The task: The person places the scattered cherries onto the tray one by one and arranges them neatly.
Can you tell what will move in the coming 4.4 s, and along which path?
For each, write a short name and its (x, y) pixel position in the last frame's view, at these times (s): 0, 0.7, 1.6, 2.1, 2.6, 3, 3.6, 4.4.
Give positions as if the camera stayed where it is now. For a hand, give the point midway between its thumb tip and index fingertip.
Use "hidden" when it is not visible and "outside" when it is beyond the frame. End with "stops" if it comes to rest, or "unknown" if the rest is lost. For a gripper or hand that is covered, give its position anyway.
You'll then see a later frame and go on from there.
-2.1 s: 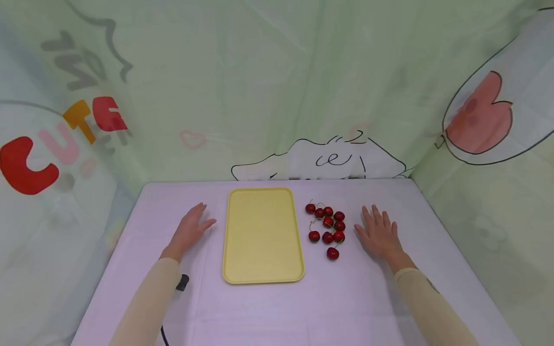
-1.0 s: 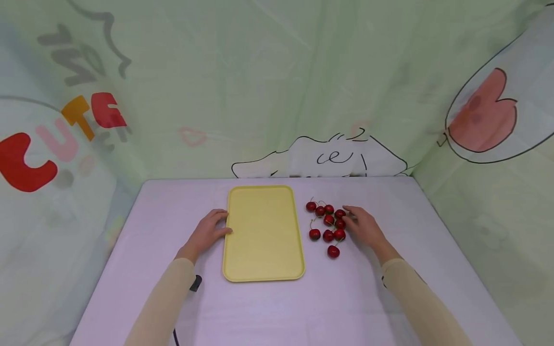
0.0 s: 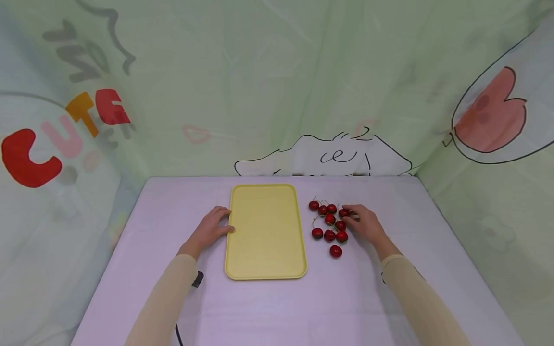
red cherry: (344, 213) (325, 198) (265, 200) (248, 198) stops
right hand: (355, 213) (336, 197) (277, 199) (260, 197) (258, 195) (260, 194) (285, 186) (339, 198)

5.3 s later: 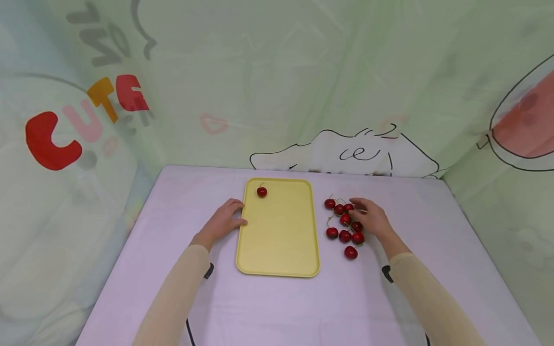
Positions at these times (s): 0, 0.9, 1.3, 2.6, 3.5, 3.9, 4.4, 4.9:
red cherry: (349, 208) (349, 199) (333, 190) (283, 195) stops
right hand: (363, 205) (361, 197) (344, 188) (294, 194) (294, 192) (303, 190) (333, 193) (362, 202)

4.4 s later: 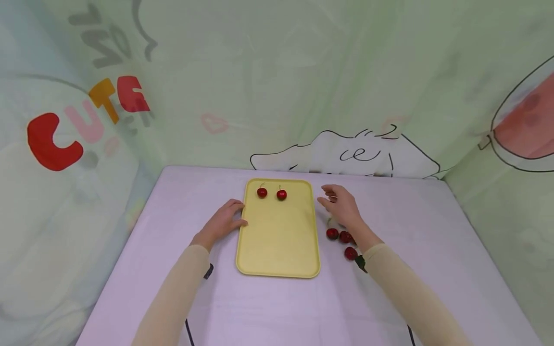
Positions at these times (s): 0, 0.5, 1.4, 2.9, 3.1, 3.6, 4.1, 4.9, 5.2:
red cherry: (344, 209) (344, 209) (345, 209) (310, 196) (307, 196) (301, 196) stops
right hand: (333, 194) (362, 203) (360, 207) (321, 194) (318, 195) (311, 194) (311, 192) (346, 192) (349, 198)

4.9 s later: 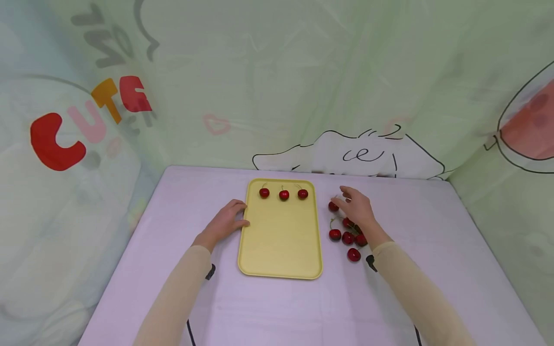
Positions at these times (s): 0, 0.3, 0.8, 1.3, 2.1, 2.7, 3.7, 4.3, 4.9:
red cherry: (333, 206) (333, 206) (333, 206) (331, 201) (282, 205) (262, 212) stops
right hand: (349, 192) (352, 199) (345, 203) (342, 199) (293, 204) (274, 211) (277, 208) (323, 204) (357, 208)

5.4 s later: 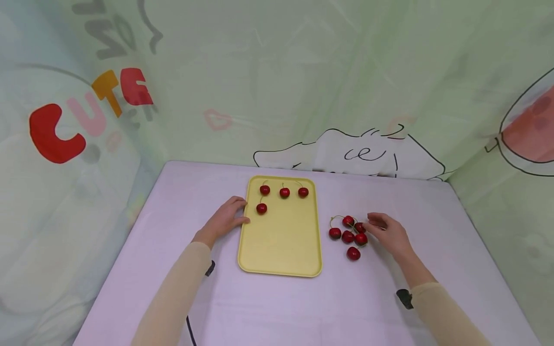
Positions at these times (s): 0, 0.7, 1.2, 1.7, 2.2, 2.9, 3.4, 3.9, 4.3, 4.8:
red cherry: (360, 228) (361, 224) (352, 208) (316, 202) (291, 208) (285, 212) stops
right hand: (378, 218) (373, 220) (364, 204) (328, 199) (304, 206) (296, 210) (306, 208) (340, 209) (363, 214) (372, 229)

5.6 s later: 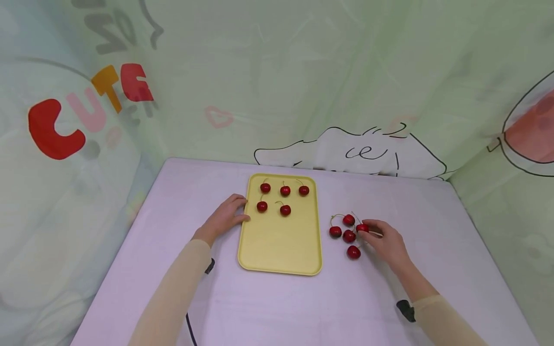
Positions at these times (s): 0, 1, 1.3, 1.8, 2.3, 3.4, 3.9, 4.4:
red cherry: (363, 229) (319, 205) (308, 206) stops
right hand: (373, 226) (330, 203) (320, 204) (315, 208) (316, 206) (368, 211) (363, 215) (361, 218)

